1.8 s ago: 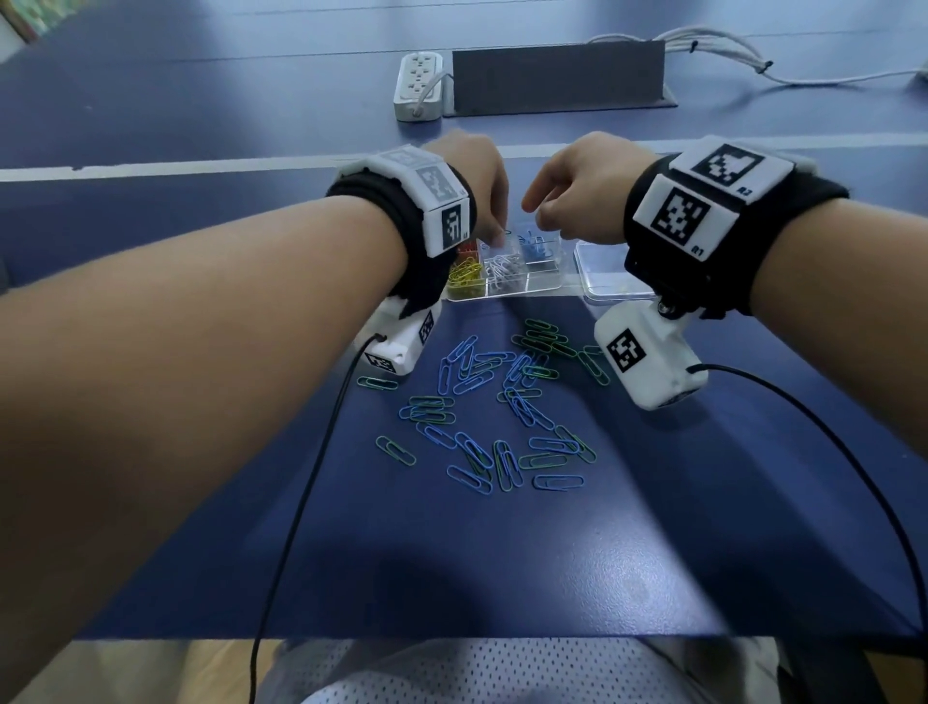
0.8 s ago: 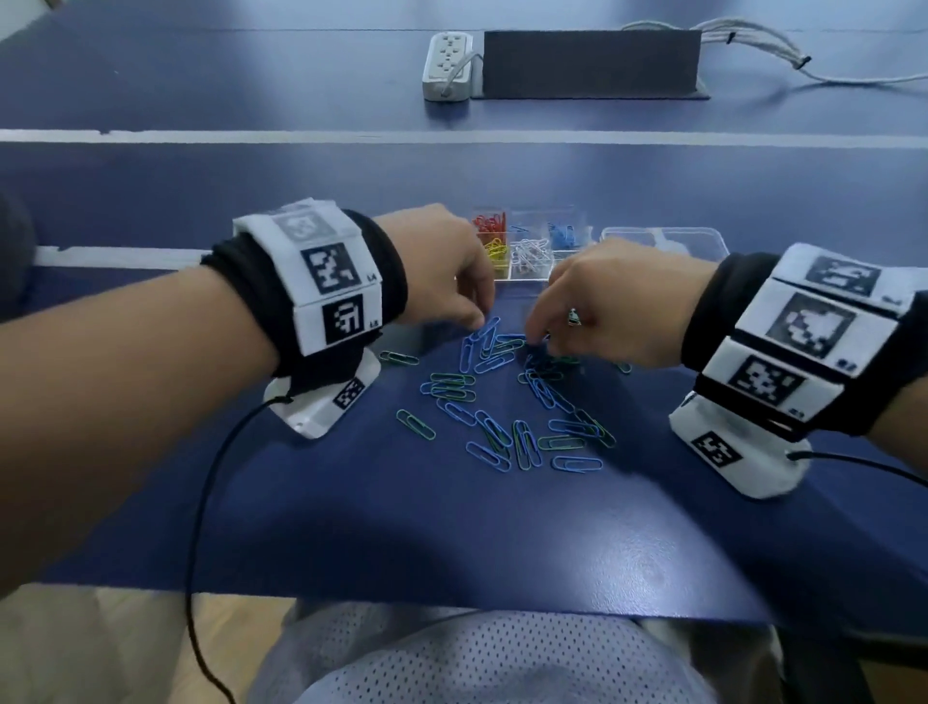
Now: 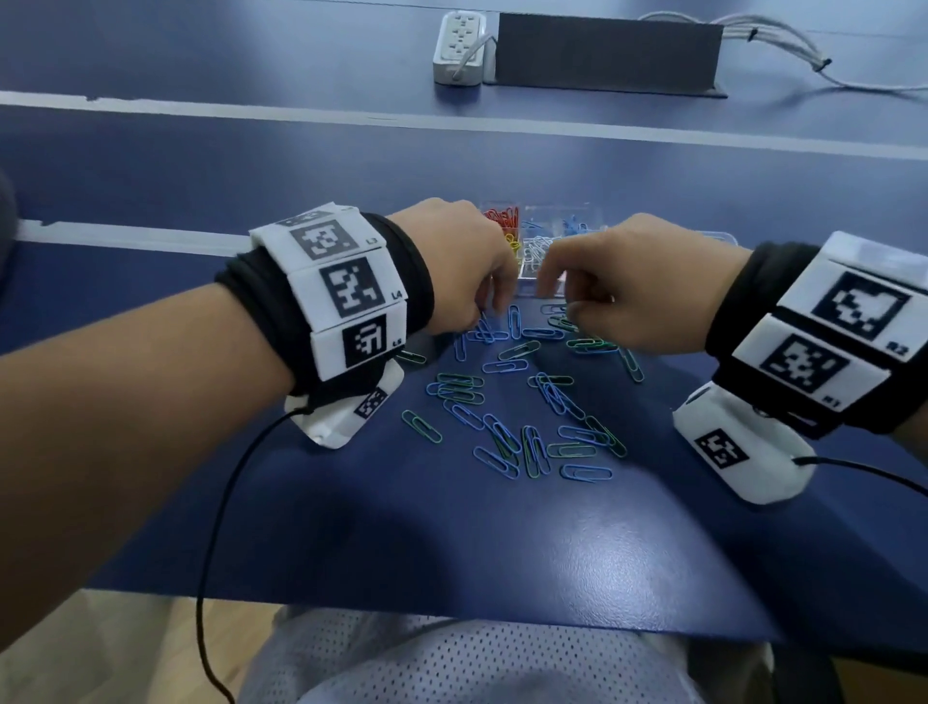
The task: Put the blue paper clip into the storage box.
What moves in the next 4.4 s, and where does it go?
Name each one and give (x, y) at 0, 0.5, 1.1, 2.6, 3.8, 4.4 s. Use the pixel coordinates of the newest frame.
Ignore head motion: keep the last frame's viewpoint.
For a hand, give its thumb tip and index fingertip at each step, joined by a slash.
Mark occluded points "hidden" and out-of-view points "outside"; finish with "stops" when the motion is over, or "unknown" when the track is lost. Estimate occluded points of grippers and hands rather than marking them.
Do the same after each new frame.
bunch of blue paper clips: (483, 331) (481, 332) (472, 332) (466, 336) (551, 207) (536, 225)
bunch of blue paper clips: (548, 328) (536, 325) (546, 325) (523, 329) (594, 217) (576, 230)
left hand: (486, 306)/(508, 308) (501, 313)/(490, 305) (471, 281)/(489, 310) (464, 326)/(475, 323) (550, 202)/(554, 202) (556, 190)/(574, 165)
right hand: (575, 304)/(538, 304) (542, 305)/(523, 314) (544, 315)/(544, 329) (520, 325)/(516, 334) (579, 198)/(572, 194) (588, 160)/(566, 167)

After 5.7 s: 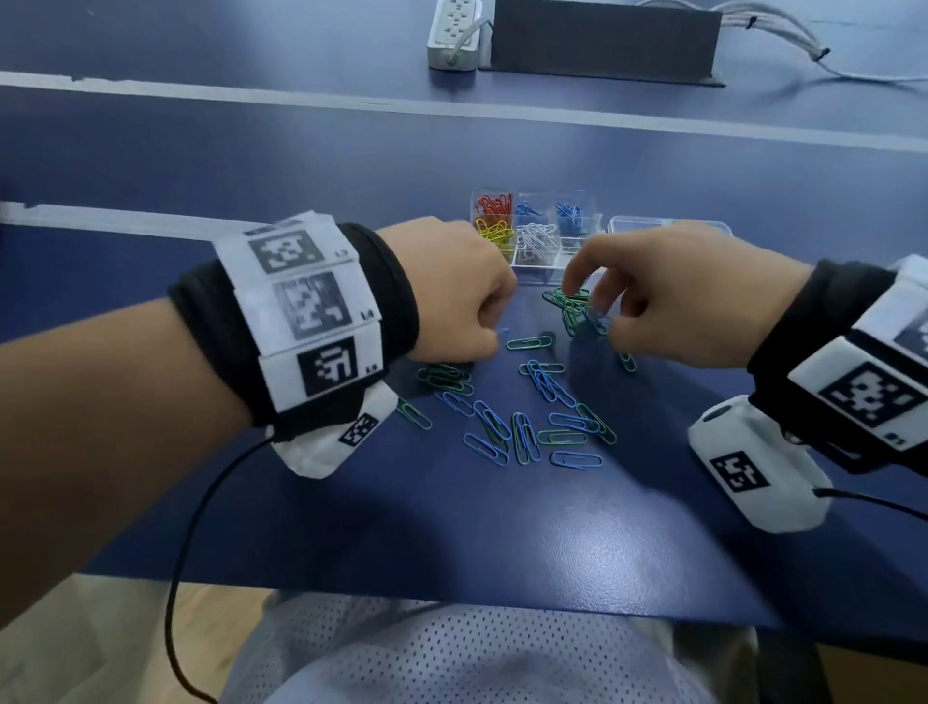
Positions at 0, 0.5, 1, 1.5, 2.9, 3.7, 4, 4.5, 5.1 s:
bunch of blue paper clips: (548, 385) (551, 386) (552, 380) (590, 363) (576, 394) (639, 398) (645, 404) (637, 384) (627, 363)
bunch of blue paper clips: (458, 404) (458, 404) (458, 404) (458, 404) (456, 414) (494, 379) (498, 377) (490, 407) (514, 378)
left hand: (503, 328)/(483, 328) (430, 322)/(457, 335) (444, 385)/(438, 369) (442, 367)/(413, 361) (475, 424)/(455, 392) (499, 378)/(501, 391) (491, 370)/(497, 394) (507, 409)/(516, 399) (498, 366)/(495, 374)
right hand: (611, 323)/(559, 297) (517, 379)/(582, 386) (534, 382)/(561, 382) (558, 346)/(534, 362) (545, 392)/(560, 392) (599, 388)/(642, 376) (605, 392)/(647, 383) (568, 366)/(567, 376) (570, 386)/(597, 400)

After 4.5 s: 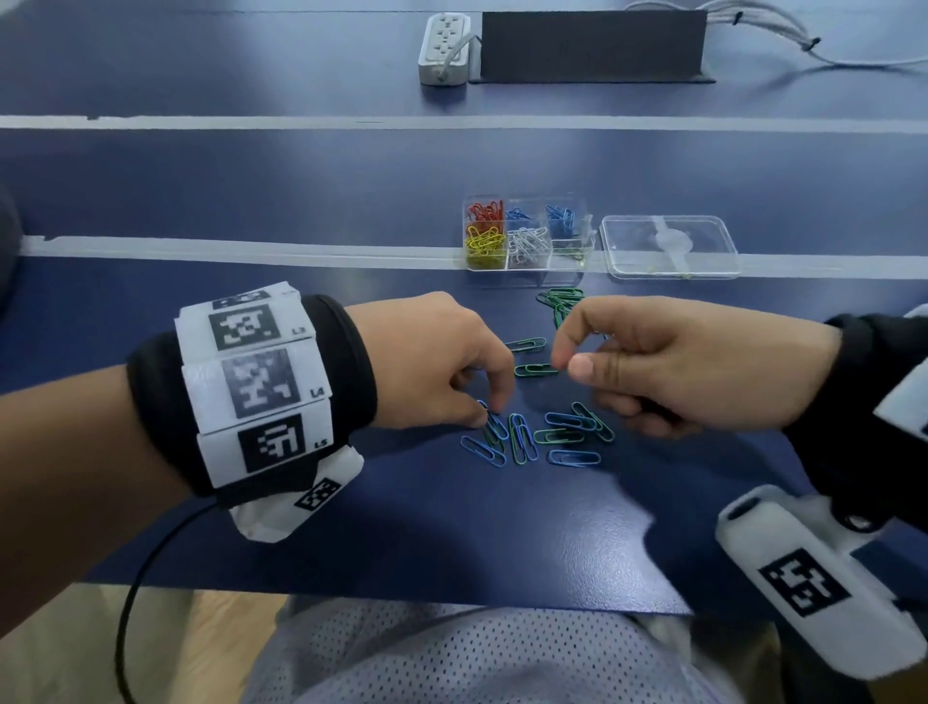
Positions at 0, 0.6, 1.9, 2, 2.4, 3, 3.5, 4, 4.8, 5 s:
bunch of blue paper clips: (628, 380) (619, 359) (570, 227) (568, 219) stops
bunch of blue paper clips: (487, 409) (508, 379) (525, 224) (526, 215) stops
left hand: (502, 410)/(511, 400) (492, 367)/(487, 376) unknown
right hand: (558, 365)/(558, 374) (563, 384)/(589, 397) unknown

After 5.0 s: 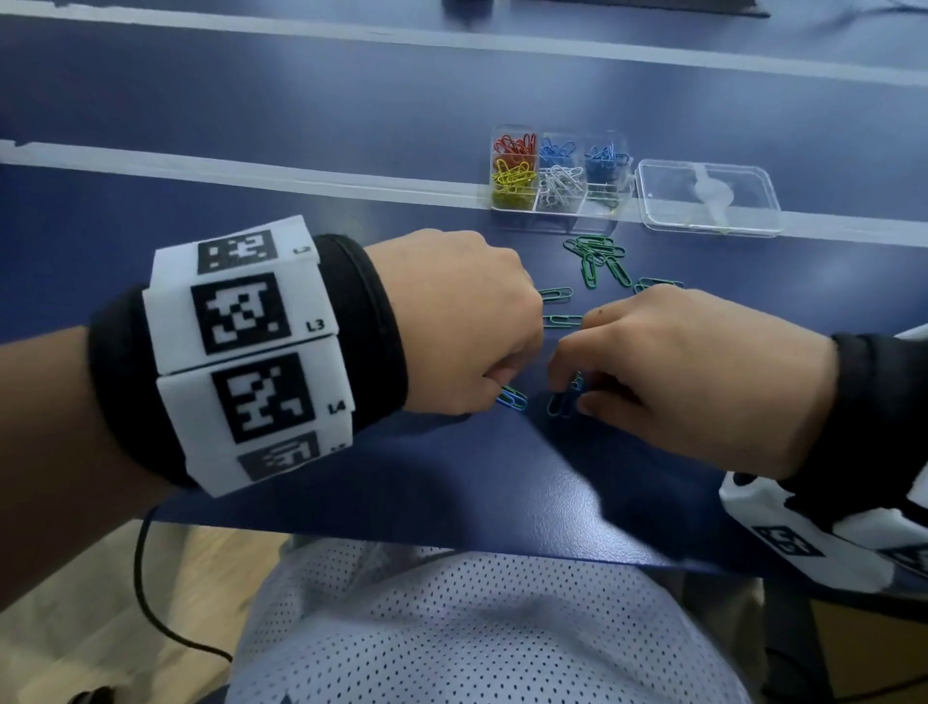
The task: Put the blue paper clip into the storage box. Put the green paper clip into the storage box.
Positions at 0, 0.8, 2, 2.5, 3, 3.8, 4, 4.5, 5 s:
blue paper clip: (510, 398) (521, 335) hidden hidden hidden hidden hidden hidden hidden
bunch of green paper clips: (597, 257) (597, 257) (597, 257) (593, 258) (587, 259) (588, 253) (582, 252) (599, 214) (617, 174)
left hand: (506, 366)/(493, 369) (511, 322)/(542, 340) (574, 151)/(574, 156) (587, 232)/(589, 235) (568, 234)/(567, 245) (584, 265)/(598, 229) (581, 257)/(585, 231) (575, 228)/(576, 223) (620, 148)/(634, 135)
right hand: (562, 395)/(530, 384) (587, 344)/(555, 335) (631, 144)/(606, 154) (637, 260)/(613, 264) (691, 260)/(641, 274) (624, 235)/(592, 243) (613, 244)/(583, 254) (648, 152)/(626, 157) (647, 164)/(596, 149)

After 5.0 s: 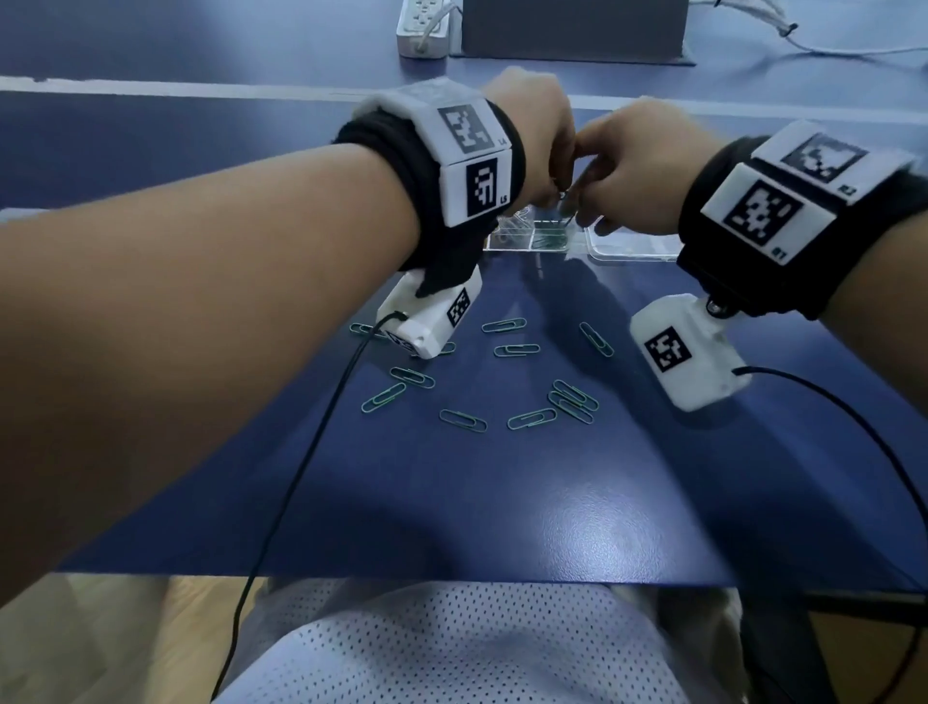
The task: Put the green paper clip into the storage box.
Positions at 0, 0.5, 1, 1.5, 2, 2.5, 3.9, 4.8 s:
bunch of green paper clips: (560, 212) (550, 232) stops
green paper clip: (596, 340) (596, 340) (588, 336) (538, 332) hidden hidden hidden hidden
left hand: (558, 190)/(572, 177) (570, 200)/(587, 185) (524, 311)/(518, 289) (505, 313)/(479, 296) (382, 291)/(417, 306) (383, 316)/(400, 329) (575, 196)/(583, 189) (409, 384)/(403, 380)
right hand: (584, 203)/(538, 192) (612, 227)/(579, 225) (573, 332)/(544, 321) (513, 359)/(486, 357) (451, 323)/(415, 339) (435, 336)/(419, 337) (584, 282)/(561, 284) (528, 413)/(499, 427)

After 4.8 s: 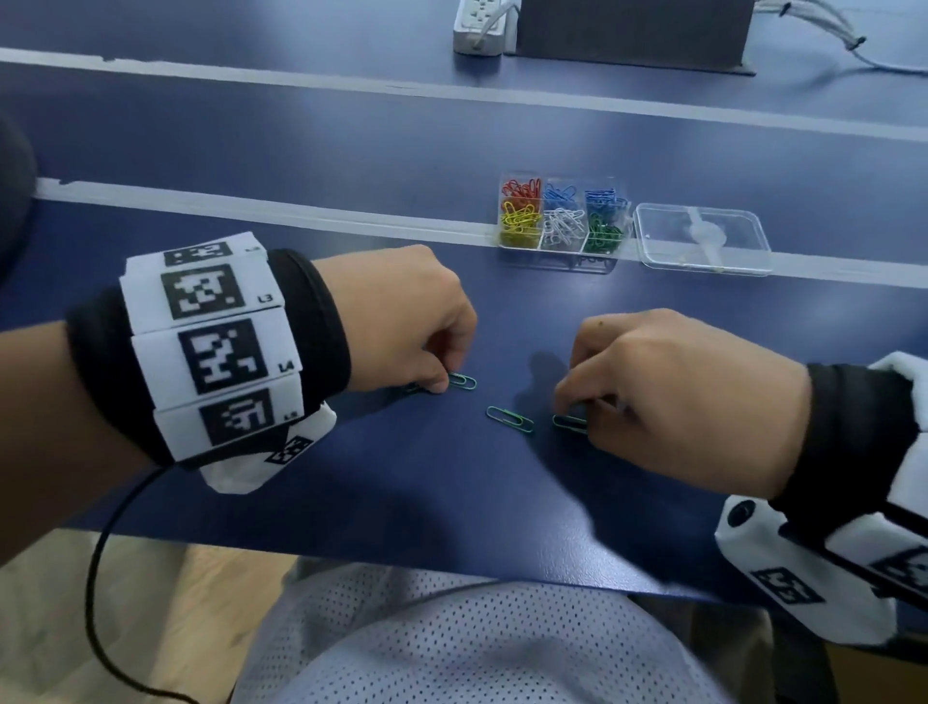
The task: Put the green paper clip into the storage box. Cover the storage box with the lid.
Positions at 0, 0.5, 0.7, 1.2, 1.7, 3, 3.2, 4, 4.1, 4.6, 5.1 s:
clear plastic lid: (703, 238) (703, 238) (703, 238) (703, 238) (703, 238) (703, 238) (703, 238) (703, 238) (703, 238) (703, 238) (739, 211)
green paper clip: (571, 424) (559, 417) (563, 415) (596, 396) hidden hidden hidden hidden hidden hidden hidden
green paper clip: (509, 420) (509, 420) (509, 420) (509, 420) (528, 414) hidden hidden hidden hidden hidden hidden
left hand: (457, 378)/(451, 374) (463, 381)/(460, 381) (464, 375)/(463, 380) (490, 365)/(534, 392) (530, 397)/(553, 408) (601, 196)/(604, 186) (602, 198)/(614, 198) (577, 212)/(599, 132) (544, 239)/(549, 131) (516, 254)/(507, 176) (515, 252)/(498, 181)
right hand: (582, 416)/(547, 428) (562, 411)/(534, 402) (559, 418)/(523, 411) (564, 410)/(536, 410) (626, 296)/(606, 294) (687, 217)/(635, 225) (677, 216)/(620, 227) (677, 214)/(615, 198) (671, 218)/(604, 205) (688, 194)/(622, 188) (733, 250)/(718, 179)

